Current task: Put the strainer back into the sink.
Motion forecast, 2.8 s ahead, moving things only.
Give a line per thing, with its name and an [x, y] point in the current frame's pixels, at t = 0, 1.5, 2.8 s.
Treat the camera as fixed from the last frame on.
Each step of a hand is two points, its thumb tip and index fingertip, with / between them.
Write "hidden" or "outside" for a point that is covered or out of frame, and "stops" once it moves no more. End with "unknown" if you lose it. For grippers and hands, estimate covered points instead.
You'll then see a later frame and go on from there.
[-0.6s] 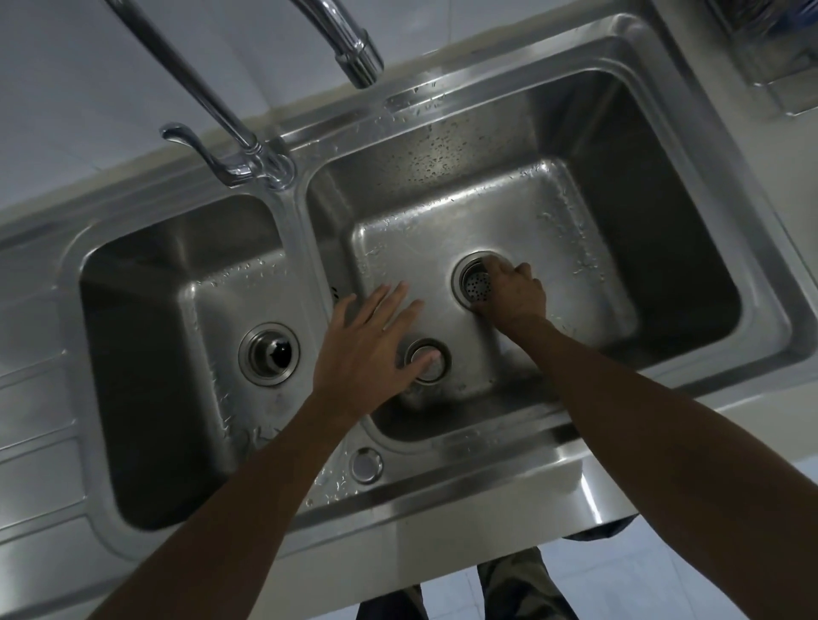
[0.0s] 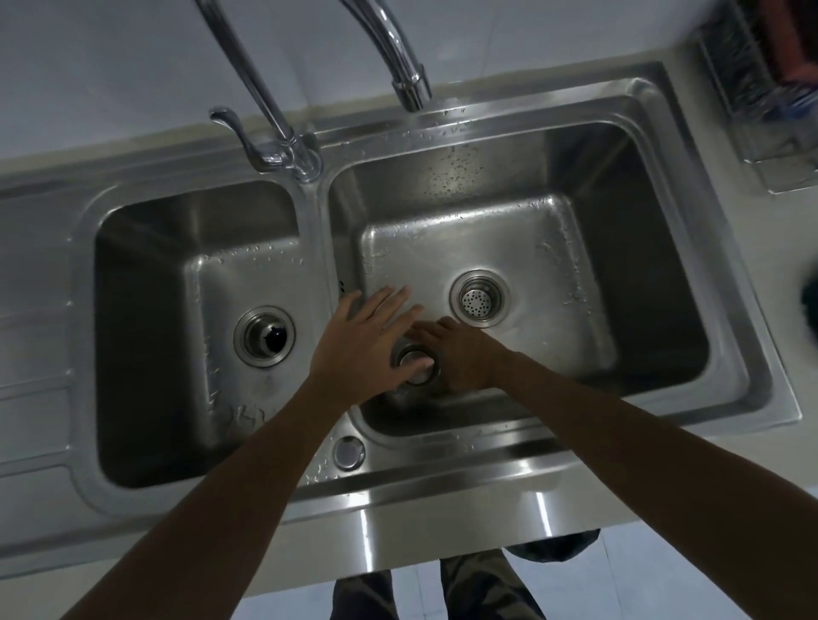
round metal sink strainer: [418, 363] [192, 364] [194, 363]
left hand: [426, 354]/[412, 301] [180, 416]/[160, 354] [194, 414]/[181, 352]
right hand: [429, 389]/[413, 331] [237, 378]/[228, 319] [235, 366]/[251, 319]

